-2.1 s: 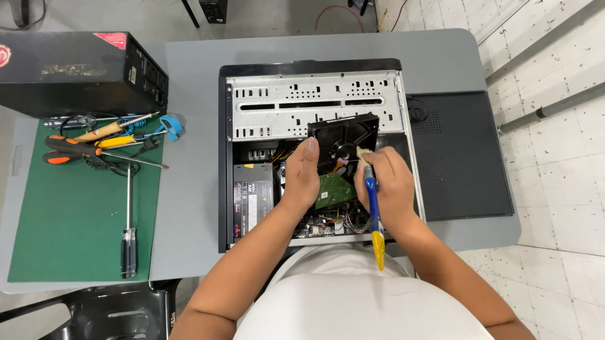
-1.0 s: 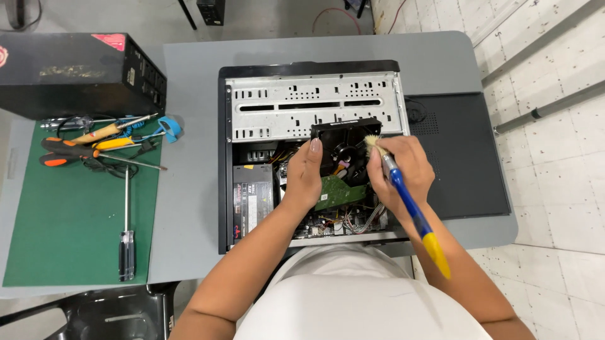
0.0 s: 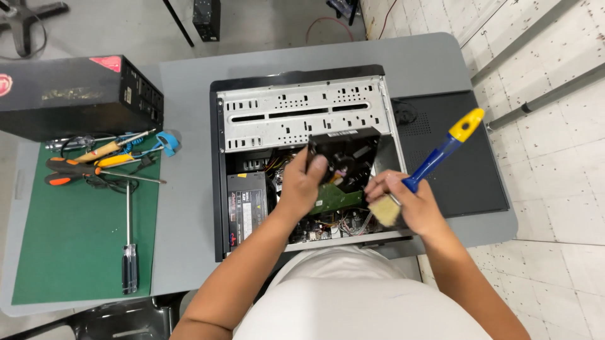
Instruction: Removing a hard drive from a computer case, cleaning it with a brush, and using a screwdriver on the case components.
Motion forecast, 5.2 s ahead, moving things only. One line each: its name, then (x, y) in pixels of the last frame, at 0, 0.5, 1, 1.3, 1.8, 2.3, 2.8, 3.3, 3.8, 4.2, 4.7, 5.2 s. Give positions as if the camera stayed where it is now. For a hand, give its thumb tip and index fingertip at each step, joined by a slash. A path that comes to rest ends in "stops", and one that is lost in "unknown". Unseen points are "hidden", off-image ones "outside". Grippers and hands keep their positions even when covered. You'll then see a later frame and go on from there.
hard drive: (340, 170) (411, 205) (463, 178) (460, 124) (441, 109) stops
blue and yellow paintbrush: (427, 166) (498, 184) (540, 159) (520, 141) (487, 118) (489, 112) (392, 125) (383, 123) (384, 127) (448, 90) (490, 107) (208, 217)
left hand: (328, 155)/(331, 150) (438, 237)/(454, 224) (434, 195)/(453, 179) (372, 194)/(376, 176) (317, 204)/(317, 196) (315, 203)/(316, 196) (318, 202)/(320, 194) (318, 204)/(319, 199) (316, 204)/(317, 197) (315, 203)/(315, 195) (313, 196)/(317, 191) (238, 209)/(260, 216)
right hand: (389, 175)/(369, 188) (481, 200)/(446, 205) (501, 163)/(486, 167) (488, 134)/(486, 143) (460, 113)/(463, 123) (462, 117)/(459, 124) (389, 146)/(390, 141) (380, 141)/(383, 138) (387, 144)/(391, 144) (439, 112)/(447, 116) (477, 122)/(457, 128) (324, 210)/(314, 219)

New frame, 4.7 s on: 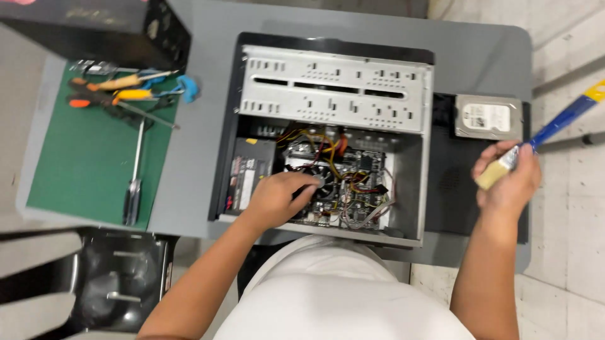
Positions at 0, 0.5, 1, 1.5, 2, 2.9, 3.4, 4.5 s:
blue and yellow paintbrush: (544, 135) (193, 191) (111, 163) (107, 170) stops
long screwdriver with black and clear handle: (136, 173) (136, 173) (136, 173) (138, 174) (202, 292) (235, 308) (240, 306) (231, 329)
left hand: (315, 188)/(321, 183) (228, 189)/(251, 200) (117, 174)/(110, 176) (137, 196)/(127, 188) (171, 322)/(188, 295) (264, 175)/(271, 164) (265, 174)/(272, 163) (260, 169)/(269, 166)
right hand: (522, 148)/(495, 149) (323, 206)/(310, 211) (334, 178)/(332, 182) (279, 229)/(279, 229) (196, 335)/(204, 310) outside outside outside

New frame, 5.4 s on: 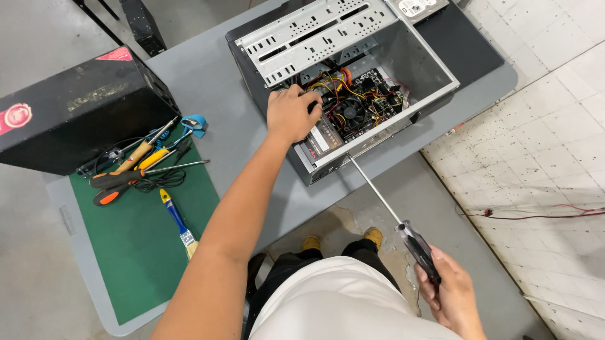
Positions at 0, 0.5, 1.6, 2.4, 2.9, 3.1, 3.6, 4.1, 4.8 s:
long screwdriver with black and clear handle: (395, 218) (402, 220) (399, 216) (403, 210) (407, 208) (400, 208) (401, 212) (402, 214) (409, 213)
left hand: (317, 104)/(320, 104) (318, 104)/(321, 104) (316, 104)/(320, 103) (314, 107)/(303, 89) (313, 107)/(303, 90) (311, 106)/(304, 89) (305, 105)/(304, 95) stops
right hand: (433, 250)/(419, 252) (434, 255)/(430, 239) (425, 256)/(428, 239) (426, 246)/(430, 228) (431, 243)/(429, 228) (427, 241)/(420, 224) (436, 234)/(410, 241) (443, 237)/(434, 270) (430, 245)/(437, 228)

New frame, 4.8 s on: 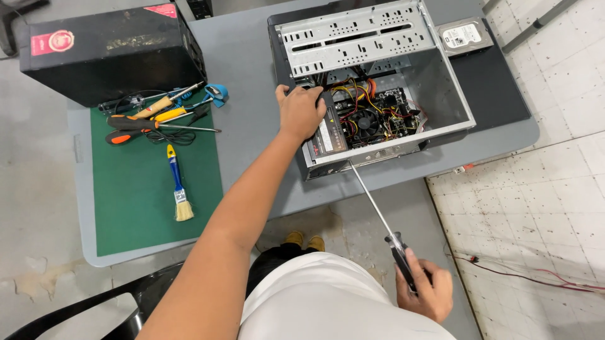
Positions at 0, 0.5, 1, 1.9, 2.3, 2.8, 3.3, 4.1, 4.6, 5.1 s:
long screwdriver with black and clear handle: (388, 229) (385, 228) (382, 232) (384, 229) (385, 228) (386, 230) (394, 240) (391, 231) (395, 228) (389, 227)
left hand: (320, 100)/(322, 94) (322, 100)/(323, 93) (320, 101)/(323, 92) (319, 103)/(323, 92) (307, 110)/(317, 103) (339, 172)/(349, 168) (351, 159)/(353, 159) (348, 159)/(352, 161) (350, 159)/(353, 160) (336, 117)/(330, 118)
right hand: (398, 264)/(409, 250) (395, 271)/(405, 250) (403, 261)/(382, 263) (393, 270)/(402, 250) (403, 264)/(400, 249) (402, 267)/(396, 250) (409, 281)/(405, 263) (405, 272)/(405, 251) (409, 270)/(411, 248) (405, 268)/(405, 246)

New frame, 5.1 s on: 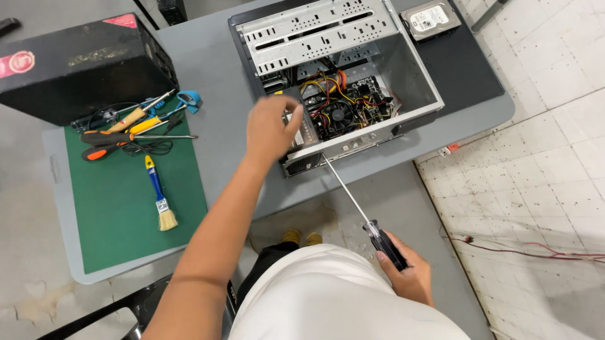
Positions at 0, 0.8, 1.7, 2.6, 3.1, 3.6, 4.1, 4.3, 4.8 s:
long screwdriver with black and clear handle: (365, 215) (366, 222) (377, 217) (373, 219) (378, 218) (372, 219) (375, 216) (380, 211) (393, 202)
left hand: (301, 111)/(296, 114) (303, 102)/(279, 102) stops
right hand: (382, 254)/(382, 233) (381, 260)/(382, 239) (398, 250)/(402, 232) (393, 253)/(396, 236) (397, 252)/(400, 234) (393, 255)/(394, 237) (395, 251)/(397, 234) (403, 243)/(407, 226) (419, 230)/(425, 211)

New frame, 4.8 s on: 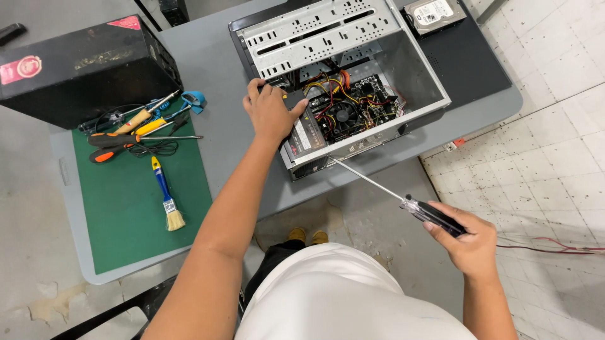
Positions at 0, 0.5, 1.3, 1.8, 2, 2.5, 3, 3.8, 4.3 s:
long screwdriver with black and clear handle: (400, 197) (378, 216) (370, 230) (375, 210) (350, 179) (341, 161) (336, 165) (336, 174) (348, 216)
left hand: (306, 100)/(284, 100) (305, 100)/(284, 100) (302, 98)/(283, 100) (299, 98)/(283, 99) (299, 97)/(284, 97) (298, 96)/(283, 98) (296, 97)/(283, 97) (293, 96)/(283, 95) (291, 98)/(283, 94)
right hand: (427, 225)/(432, 207) (400, 249)/(399, 236) (391, 254)/(397, 244) (398, 206)/(403, 200) (337, 175)/(337, 167) (328, 157)/(332, 160) (329, 158)/(331, 160) (329, 156)/(334, 157) (350, 180)/(355, 172)

